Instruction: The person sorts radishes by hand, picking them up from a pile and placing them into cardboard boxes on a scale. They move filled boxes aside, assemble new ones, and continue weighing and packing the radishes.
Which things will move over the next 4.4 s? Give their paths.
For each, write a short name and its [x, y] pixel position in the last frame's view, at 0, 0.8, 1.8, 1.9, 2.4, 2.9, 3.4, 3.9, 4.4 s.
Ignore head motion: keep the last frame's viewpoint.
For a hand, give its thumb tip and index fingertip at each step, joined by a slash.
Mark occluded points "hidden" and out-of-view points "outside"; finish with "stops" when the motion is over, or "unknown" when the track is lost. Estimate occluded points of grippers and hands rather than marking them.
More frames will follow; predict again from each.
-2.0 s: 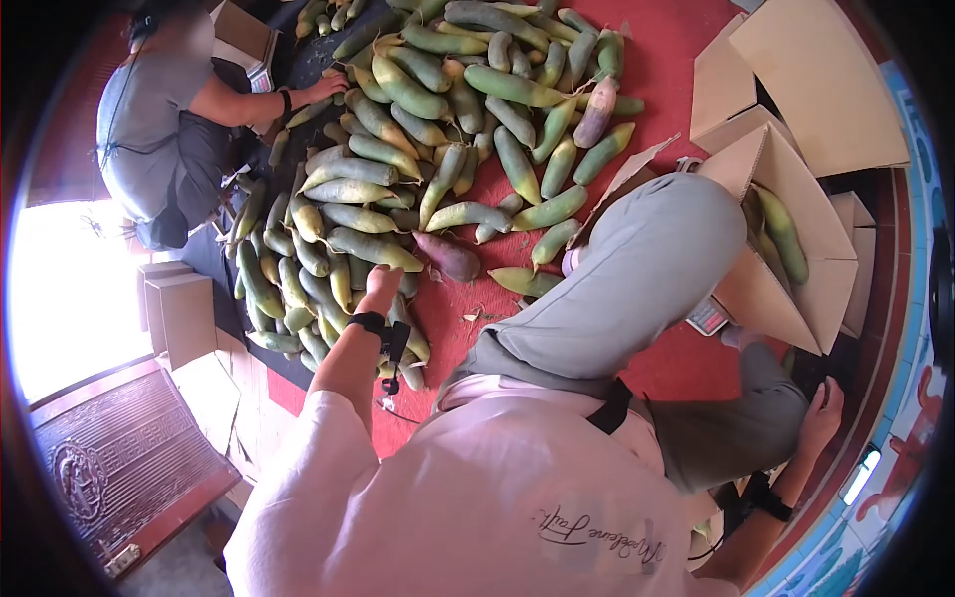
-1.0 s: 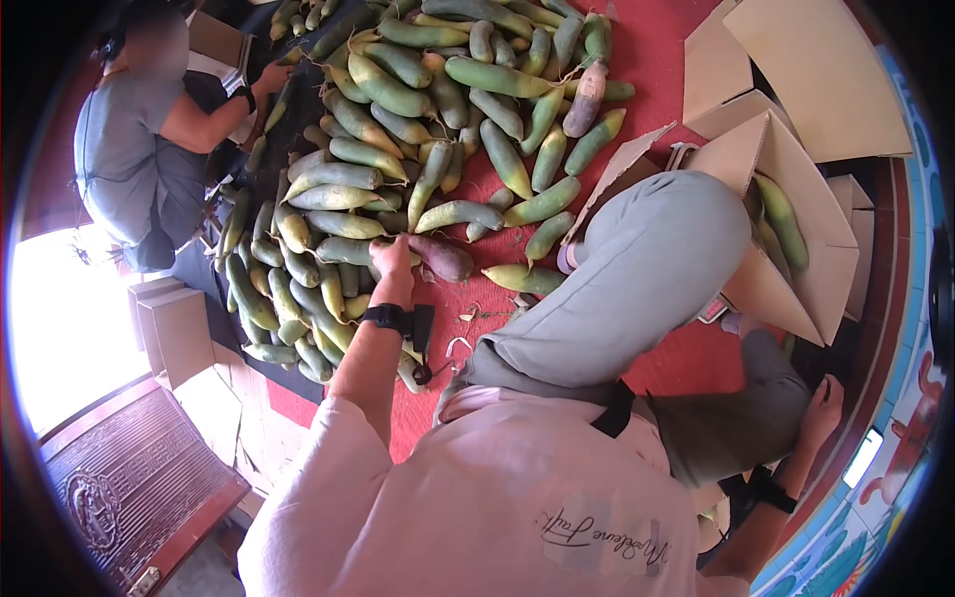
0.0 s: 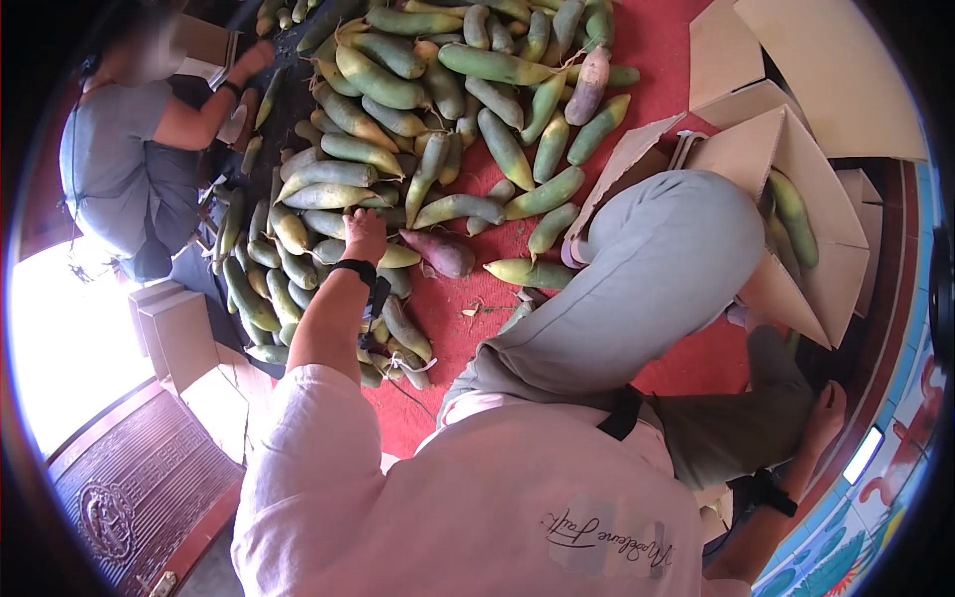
dark green radish with yellow tip: [334, 225] [368, 206] [806, 293] [827, 281] [777, 216] stops
left hand: [379, 235]/[378, 226] [355, 204]/[352, 192] [743, 326]/[733, 310] [729, 319]/[722, 314] [720, 308]/[717, 309] [721, 305]/[720, 311] [725, 316]/[723, 316] [439, 187]/[449, 192] [363, 222]/[366, 228]
right hand: [831, 388]/[834, 382] [833, 389]/[836, 382] [819, 383]/[857, 358] [834, 355]/[864, 334] [824, 311]/[836, 291] [827, 397]/[836, 388] [821, 395]/[830, 387] [820, 395]/[828, 386] unknown

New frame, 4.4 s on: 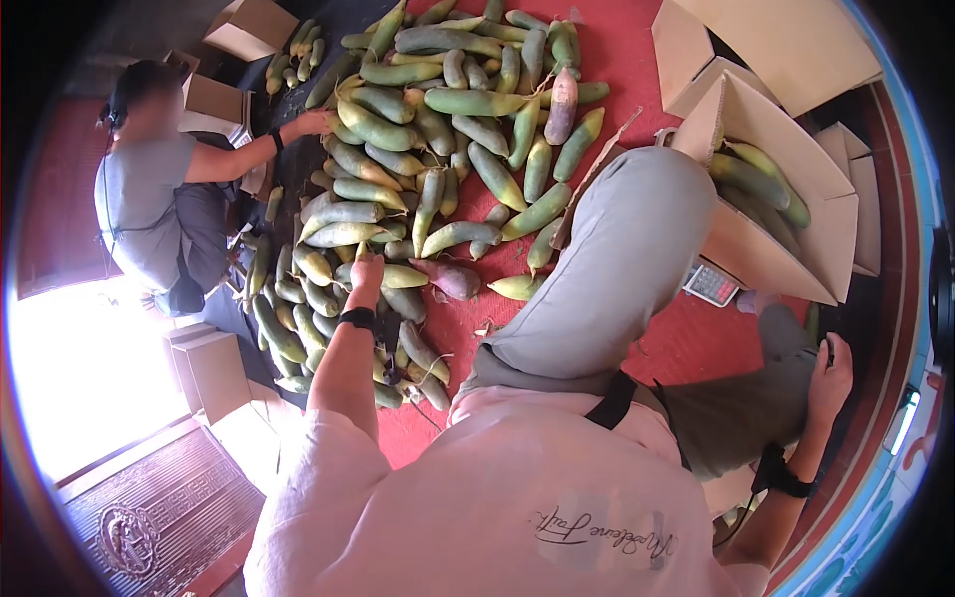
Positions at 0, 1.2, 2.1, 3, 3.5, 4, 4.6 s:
large pale green radish: [343, 234] [330, 246] [720, 1] [799, 183] [796, 191] stops
left hand: [376, 254]/[379, 260] [343, 256]/[347, 258] unknown

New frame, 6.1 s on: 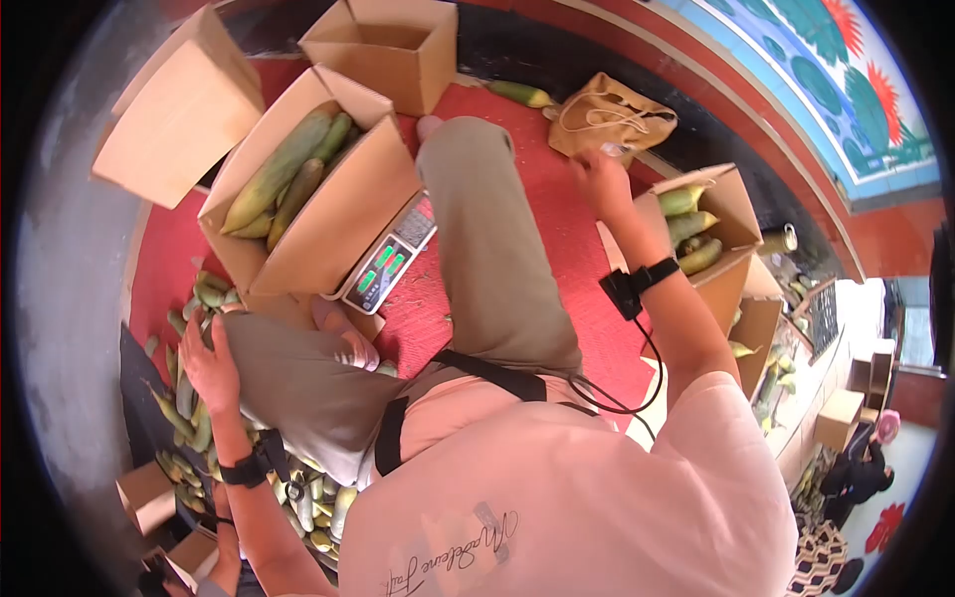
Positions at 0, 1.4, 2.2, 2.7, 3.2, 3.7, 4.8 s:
right hand: [574, 164]/[577, 162] [706, 388]/[705, 385] [625, 192]/[630, 184] [625, 211]/[627, 205] [619, 264]/[623, 262] [629, 259]/[634, 257] [610, 234]/[606, 220]

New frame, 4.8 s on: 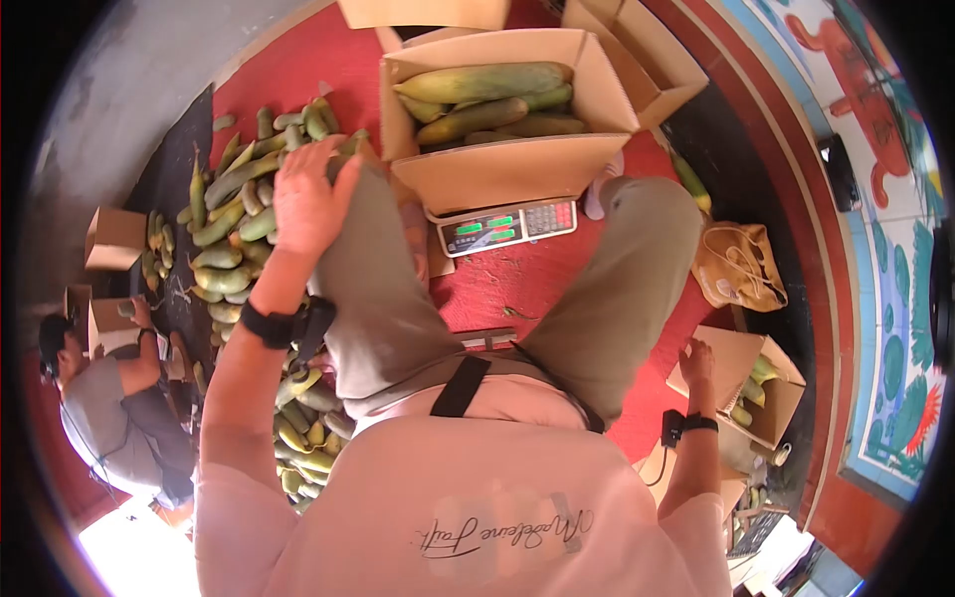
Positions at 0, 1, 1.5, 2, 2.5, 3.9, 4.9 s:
cardboard box of radishes: [504, 119] [504, 119] [504, 119] [504, 119] [504, 119] [502, 118] [666, 221]
left hand: [356, 161]/[342, 140] [331, 177]/[314, 159] [325, 195]/[303, 171] [314, 209]/[296, 189] [328, 180]/[316, 164] [386, 126]/[380, 139] [600, 123]/[575, 125]
right hand: [680, 352]/[687, 339] [661, 334]/[661, 326] [633, 263]/[634, 249] [606, 248]/[606, 234] [640, 241]/[642, 231] [614, 99]/[608, 98] [759, 310]/[757, 322]

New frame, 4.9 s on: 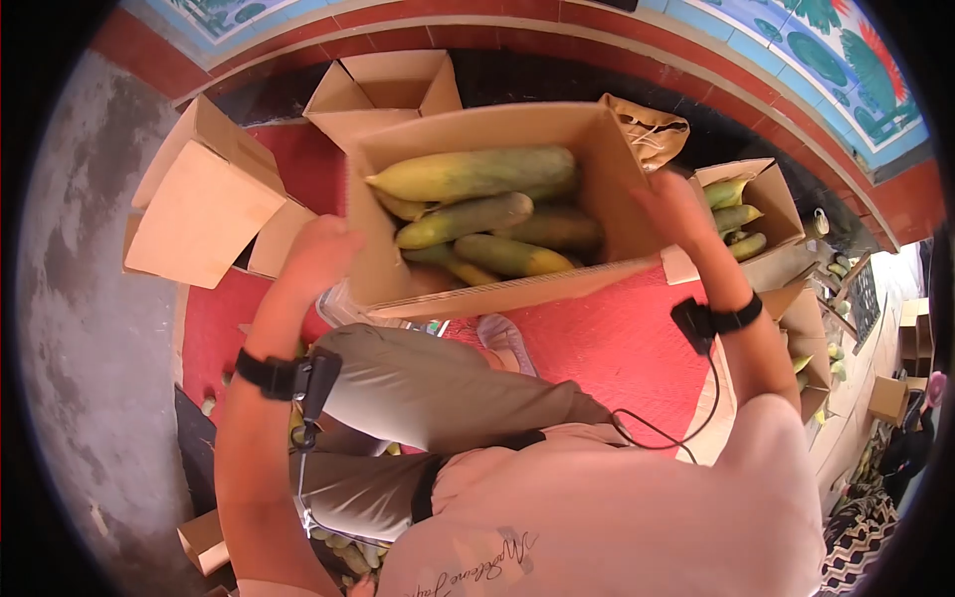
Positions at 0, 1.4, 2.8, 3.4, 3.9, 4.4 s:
cardboard box of radishes: [500, 209] [559, 346] stops
left hand: [355, 235]/[349, 250] [293, 367]/[289, 376] [275, 434]/[255, 426] [282, 444]/[265, 440] [280, 454]/[263, 452] [275, 445]/[258, 440]
right hand: [632, 189]/[646, 195] [701, 259]/[709, 262] [590, 320]/[583, 297] [606, 344]/[607, 328] [594, 363]/[596, 352] [553, 271]/[553, 266]

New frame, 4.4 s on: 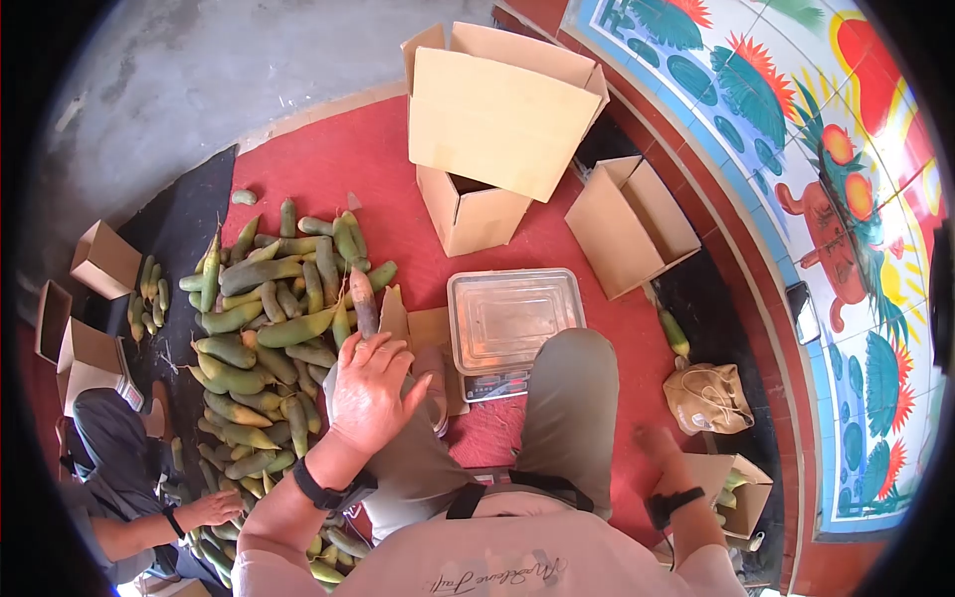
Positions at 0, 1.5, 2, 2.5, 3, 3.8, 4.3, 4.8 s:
large empty cardboard box: [504, 107] [526, 125] [663, 188] [672, 213] [632, 134] [565, 81] [521, 106] [528, 162]
left hand: [422, 381]/[409, 358] [417, 374]/[400, 355] [419, 376]/[405, 357] [424, 376]/[411, 359] [439, 372]/[426, 355] [446, 369]/[433, 342] [441, 370]/[429, 343] [440, 367]/[425, 341]
right hand: [634, 440]/[633, 435] [595, 187]/[601, 169] [706, 256]/[717, 245] [710, 272]/[722, 261] [670, 185]/[675, 180] [560, 121]/[556, 118] [523, 126]/[525, 122] [531, 179]/[534, 174]

